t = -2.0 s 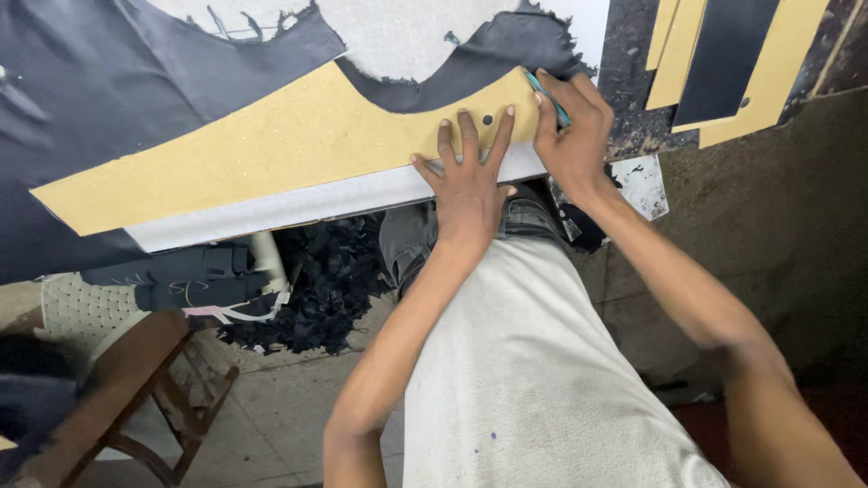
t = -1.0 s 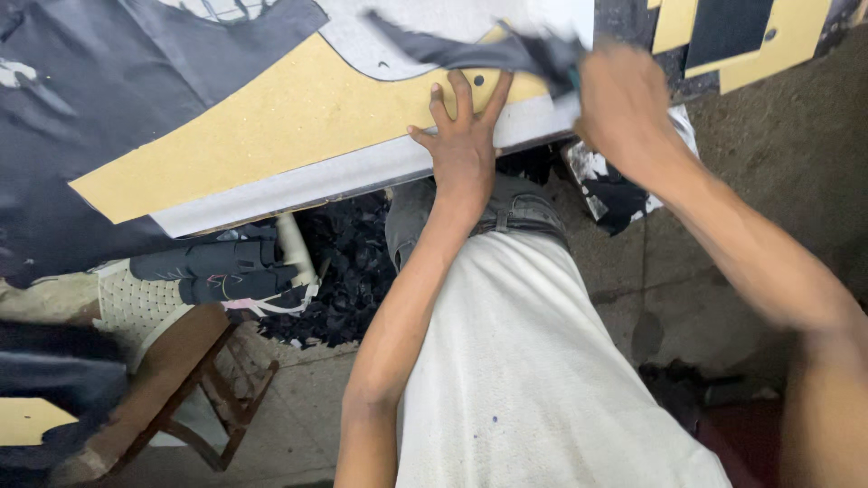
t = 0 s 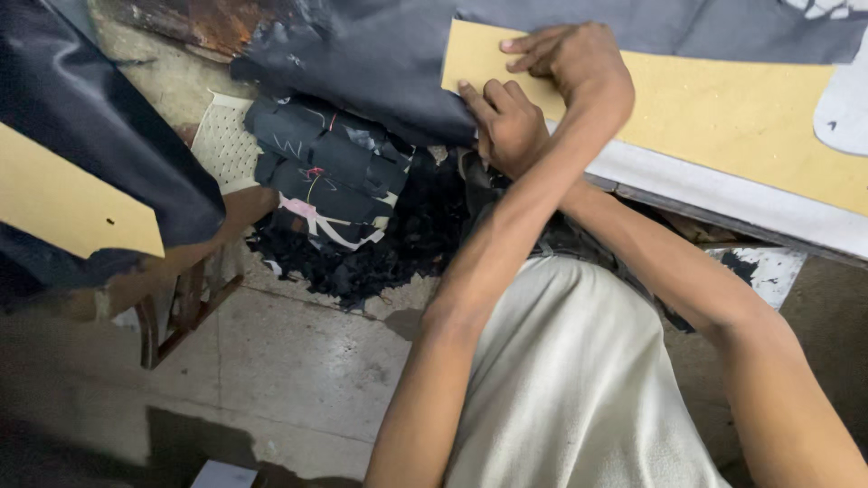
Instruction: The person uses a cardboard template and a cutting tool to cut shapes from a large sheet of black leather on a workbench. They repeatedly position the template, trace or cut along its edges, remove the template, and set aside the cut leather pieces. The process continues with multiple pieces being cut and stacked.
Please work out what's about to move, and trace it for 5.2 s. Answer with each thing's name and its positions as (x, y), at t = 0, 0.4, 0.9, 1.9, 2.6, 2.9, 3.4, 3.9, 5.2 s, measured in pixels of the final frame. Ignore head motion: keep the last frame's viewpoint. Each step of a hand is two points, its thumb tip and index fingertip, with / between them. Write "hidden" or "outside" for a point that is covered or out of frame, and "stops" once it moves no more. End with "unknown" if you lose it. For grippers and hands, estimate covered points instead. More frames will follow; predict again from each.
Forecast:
teal cutting knife: (732, 204) (712, 196) (688, 187) (756, 173) (746, 190) (706, 263) outside hidden outside
long yellow cardboard template: (726, 115) (726, 115) (726, 115) outside (104, 163) stops
long dark leather panel with teal back: hidden hidden hidden hidden hidden hidden outside (712, 260) (701, 107)
left hand: (521, 72)/(511, 21) (543, 97)/(535, 57) (553, 59)/(537, 35) (263, 141)/(256, 141) outside unknown
right hand: (485, 118)/(458, 82) (498, 142)/(474, 92) (710, 205)/(699, 180) (771, 166)/(745, 168) (735, 175)/(739, 179) (701, 244)/(708, 239) (847, 330)/outside outside (862, 164)/outside

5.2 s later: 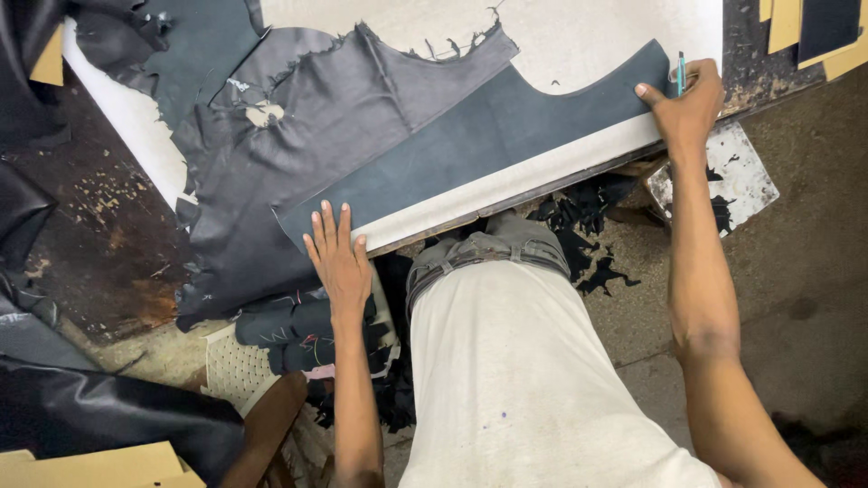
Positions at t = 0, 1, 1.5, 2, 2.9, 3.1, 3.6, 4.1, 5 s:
teal cutting knife: (679, 76) (598, 141) outside outside (591, 107) (581, 112) (640, 103) (631, 116) (810, 66)
ragged black leather sheet: (332, 129) (332, 129) (332, 129) (332, 129) (376, 170) (392, 166) (445, 142) (432, 153) (413, 155)
rectangular black leather strip: (830, 27) (830, 27) (830, 27) (830, 27) (830, 27) (830, 27) (830, 27) (830, 27) (801, 15)
left hand: (361, 236)/(345, 208) (337, 234)/(320, 219) (303, 226)/(266, 223) (300, 226)/(265, 223) (308, 221)/(286, 201) (307, 194)/(274, 194) (352, 147)/(344, 165) (458, 157)/(418, 128) (452, 169)/(410, 150)
right hand: (634, 85)/(674, 79) (563, 131)/(569, 135) unknown

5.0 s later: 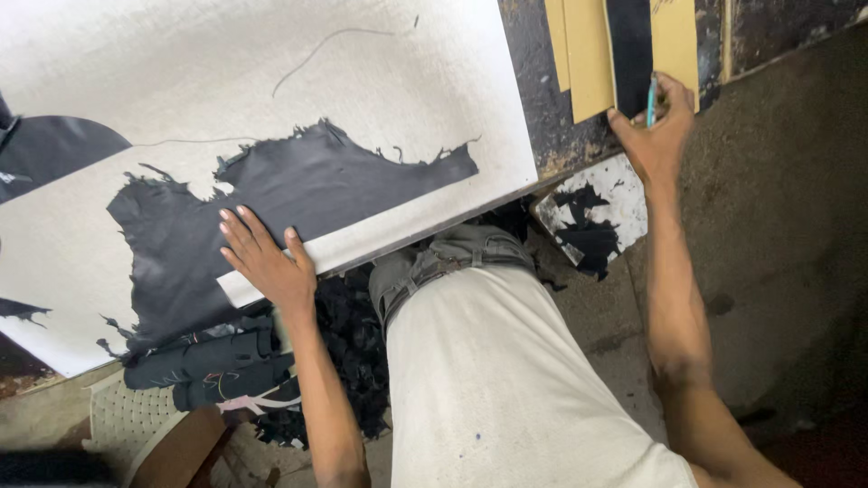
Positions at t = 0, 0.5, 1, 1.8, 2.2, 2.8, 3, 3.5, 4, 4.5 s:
teal cutting knife: (652, 102) (651, 72) (597, 129) (446, 221) (456, 191) (442, 203) (443, 203) (445, 201) (407, 162) (261, 199)
small yellow cardboard template: (673, 34) (602, 32) (565, 69) (331, 244) (316, 207) (296, 208) (296, 207) (295, 208) (270, 218) (270, 212)
rectangular black leather strip: (629, 54) (670, 20) stops
left hand: (288, 227)/(240, 209) (286, 224)/(237, 205) (296, 247)/(265, 215) (292, 268)/(270, 228) (275, 265)/(236, 237) (260, 260)/(226, 238) (260, 261)/(228, 239) (265, 260)/(234, 239) (318, 257)/(267, 221) (383, 251)/(359, 215)
right hand: (614, 115)/(651, 79) (604, 83)/(649, 48) (544, 140)/(558, 105) (419, 198)/(418, 195) (433, 181)/(435, 170) (411, 197)/(411, 178) (411, 198)/(413, 182) (414, 198)/(414, 185) (399, 184)/(395, 158) (270, 221)/(225, 205)

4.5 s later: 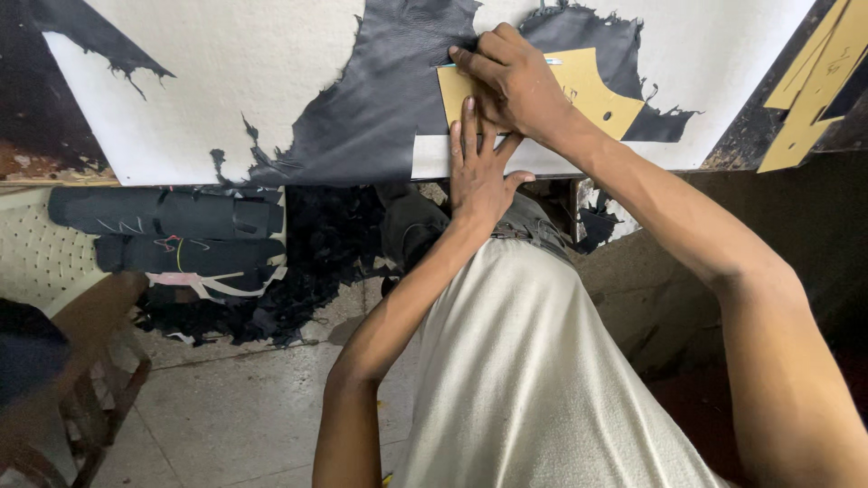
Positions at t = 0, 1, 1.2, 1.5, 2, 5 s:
teal cutting knife: (495, 64) (620, 123) (635, 131) (641, 140) hidden (618, 158)
small yellow cardboard template: (576, 92) (576, 92) (576, 92) (576, 92) (576, 92) (547, 109)
left hand: (535, 175)/(519, 127) (517, 143)/(544, 76) (512, 143)/(536, 76) (528, 144)/(573, 83) (525, 153)/(591, 116) (492, 128)/(509, 59)
right hand: (474, 92)/(451, 48) (573, 117)/(576, 88) (607, 135)/(601, 106) (637, 138)/(640, 117) (583, 168)/(588, 153) (614, 156)/(608, 144)

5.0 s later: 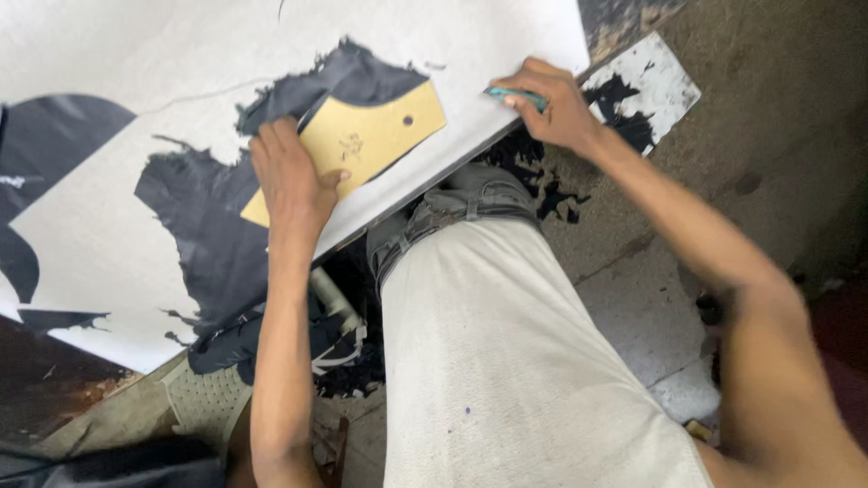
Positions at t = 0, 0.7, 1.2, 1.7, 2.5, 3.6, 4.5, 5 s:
teal cutting knife: (518, 96) outside (418, 63) (291, 137) hidden outside outside hidden
small yellow cardboard template: (350, 146) outside outside outside outside outside outside hidden
small dark leather panel: (369, 174) outside outside outside outside outside hidden hidden
ragged black leather offcut: (339, 79) (339, 79) (339, 79) (280, 118) (476, 123) hidden hidden hidden
large black leather piece with angular cuts: hidden hidden hidden hidden hidden (207, 205) (220, 159) (290, 88)
left hand: (347, 177)/(301, 126) (475, 35)/outside (650, 337)/(645, 289) unknown
right hand: (510, 98)/(496, 91) (516, 11)/outside unknown

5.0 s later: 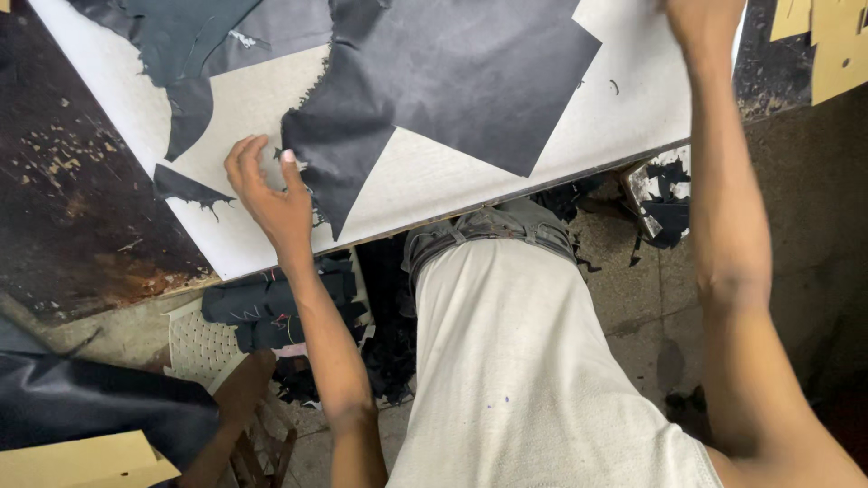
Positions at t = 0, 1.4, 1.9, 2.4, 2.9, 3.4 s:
teal cutting knife: hidden hidden (640, 25) (590, 98) (555, 111) (591, 128)
large black leather piece with angular cuts: (454, 75) (506, 123) (451, 91) (447, 111) (441, 110) (442, 125)
left hand: (291, 154)/(271, 137) (406, 171)/(396, 157) (375, 157)/(337, 139) (363, 172)/(335, 155) (353, 164)/(320, 152) (581, 81)/(557, 32)

